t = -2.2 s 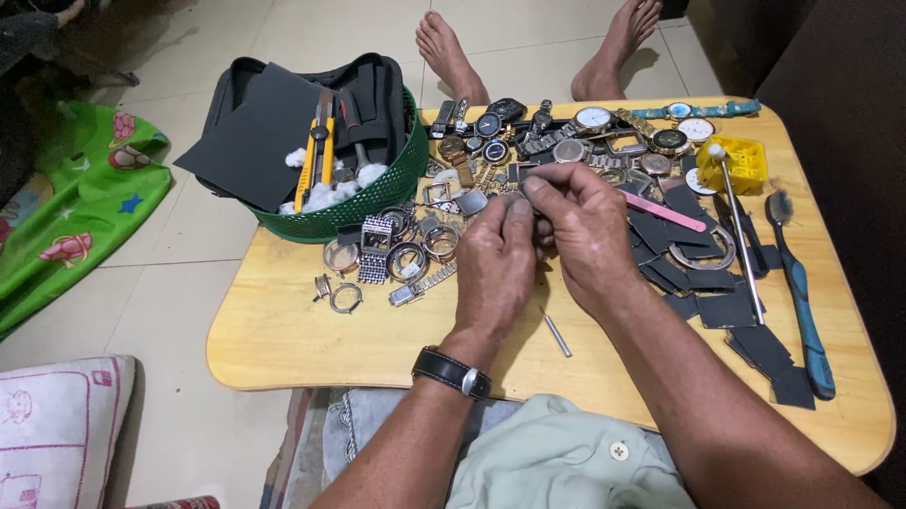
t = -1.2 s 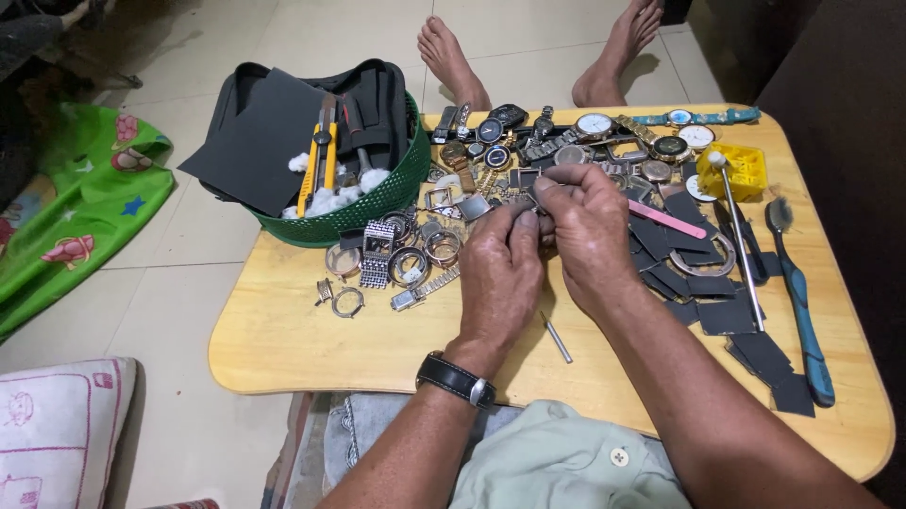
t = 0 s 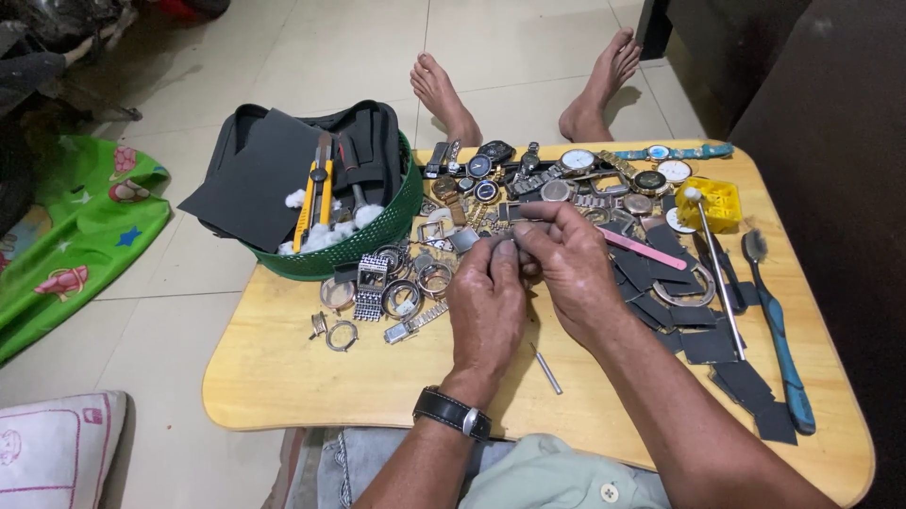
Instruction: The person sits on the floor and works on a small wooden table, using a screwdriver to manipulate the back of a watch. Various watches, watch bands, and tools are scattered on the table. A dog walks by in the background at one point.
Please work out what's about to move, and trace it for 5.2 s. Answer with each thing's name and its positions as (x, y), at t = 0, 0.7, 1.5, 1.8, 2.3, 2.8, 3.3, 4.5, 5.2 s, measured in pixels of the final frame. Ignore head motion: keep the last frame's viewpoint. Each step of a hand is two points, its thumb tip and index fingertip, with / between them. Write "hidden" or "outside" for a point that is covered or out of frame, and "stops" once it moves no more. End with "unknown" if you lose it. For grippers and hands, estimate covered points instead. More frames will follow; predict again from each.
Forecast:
left hand: (509, 244)/(525, 238) (512, 245)/(525, 246) (507, 238)/(525, 244) (497, 239)/(517, 243) (504, 242)/(521, 245) (499, 238)/(514, 243) (507, 234)/(530, 248) (509, 240)/(531, 259) (509, 248)/(527, 258)

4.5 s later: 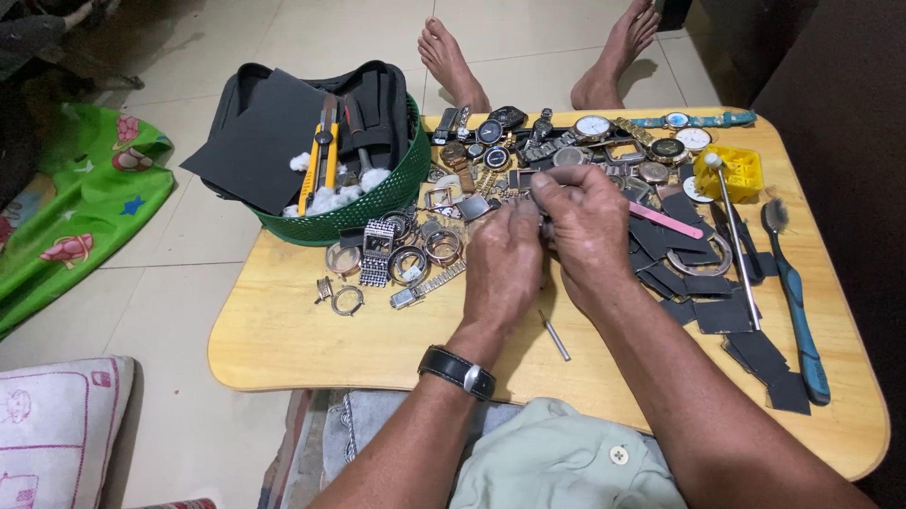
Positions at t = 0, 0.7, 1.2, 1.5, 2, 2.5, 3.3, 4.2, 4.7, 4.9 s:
left hand: (522, 207)/(544, 229) (522, 215)/(540, 227) (504, 207)/(529, 232) (511, 211)/(533, 237) (536, 215)/(552, 231) (527, 215)/(545, 229) (529, 202)/(553, 232) (533, 214)/(544, 231) (525, 211)/(538, 226) (521, 210)/(535, 224)
right hand: (539, 173)/(550, 169) (539, 180)/(539, 175) (527, 193)/(535, 175) (535, 188)/(542, 178) (537, 186)/(550, 176) (539, 188)/(551, 175) (556, 180)/(566, 171) (544, 179)/(551, 172) (539, 188)/(542, 178) (537, 190)/(543, 179)

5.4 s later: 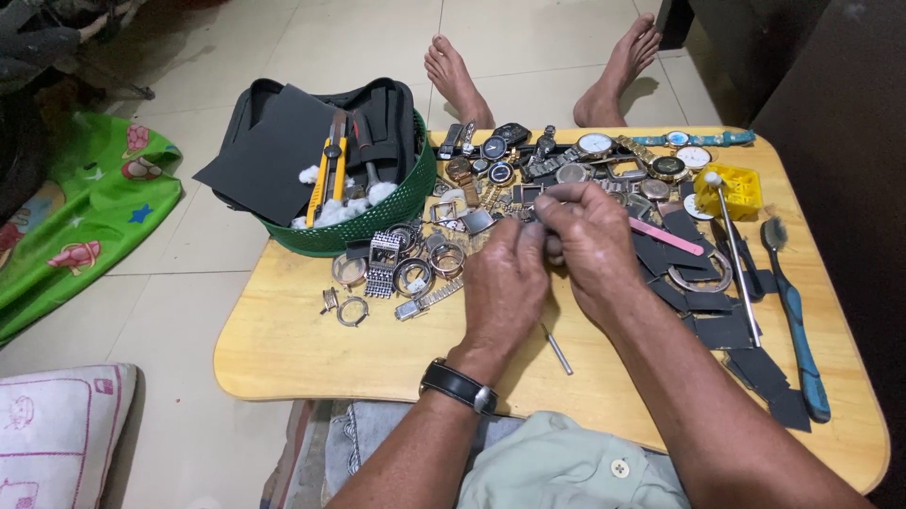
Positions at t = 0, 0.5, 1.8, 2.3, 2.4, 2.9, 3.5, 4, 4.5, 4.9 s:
left hand: (531, 227)/(544, 241) (512, 216)/(531, 243) (523, 221)/(538, 237) (517, 218)/(539, 244) (512, 217)/(535, 245) (515, 214)/(539, 241) (528, 224)/(540, 247) (520, 219)/(535, 243) (511, 215)/(539, 246) (524, 226)/(544, 242)

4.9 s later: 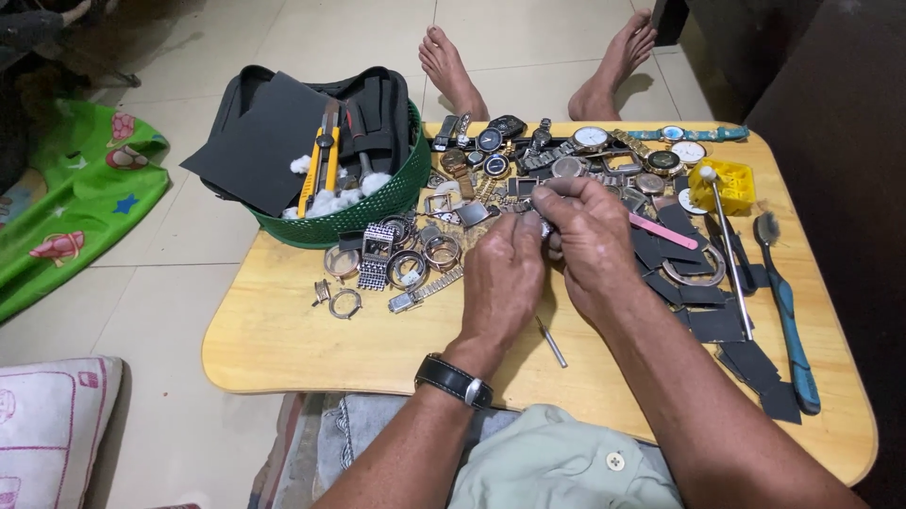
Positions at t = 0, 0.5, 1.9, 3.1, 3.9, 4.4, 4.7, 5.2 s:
left hand: (523, 218)/(541, 234) (517, 213)/(530, 232) (528, 192)/(523, 218) (522, 206)/(535, 226) (507, 192)/(530, 220) (517, 200)/(526, 226) (527, 204)/(530, 222) (521, 207)/(531, 227)
right hand: (540, 190)/(549, 183) (528, 201)/(538, 193) (535, 201)/(532, 202) (541, 193)/(534, 194) (534, 192)/(537, 202) (525, 208)/(530, 198) (542, 201)/(542, 194) (540, 199)/(540, 194)

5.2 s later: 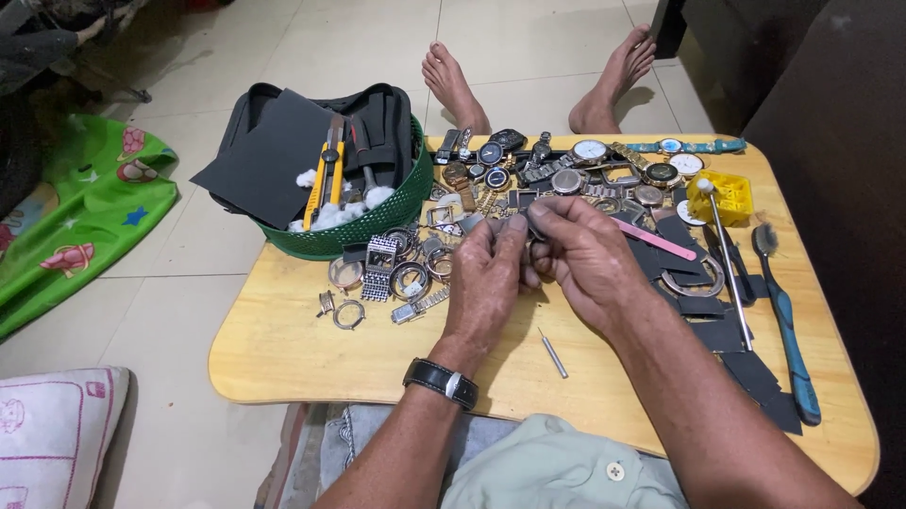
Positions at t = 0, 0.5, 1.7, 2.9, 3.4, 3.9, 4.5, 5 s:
left hand: (517, 221)/(527, 240) (514, 222)/(524, 237) (516, 208)/(523, 244) (526, 217)/(532, 247) (538, 222)/(535, 243) (525, 219)/(534, 246) (522, 227)/(528, 237) (526, 234)/(527, 239)

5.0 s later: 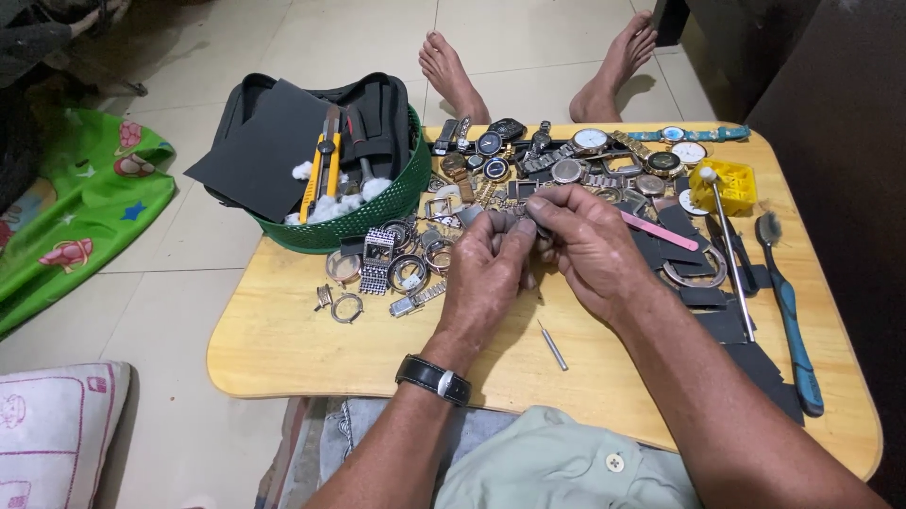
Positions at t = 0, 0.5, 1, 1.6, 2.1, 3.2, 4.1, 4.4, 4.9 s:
small metal watch case: (535, 228) (530, 222) (529, 221) (534, 221) (525, 221) (520, 224) (510, 220) (512, 220) (517, 223)
left hand: (526, 227)/(527, 233) (537, 226)/(537, 233) (530, 228)/(531, 232) (533, 227)/(535, 229) (515, 224)/(519, 225) (501, 212)/(507, 218) (491, 208)/(501, 219) (491, 210)/(502, 220) (503, 212)/(513, 220)

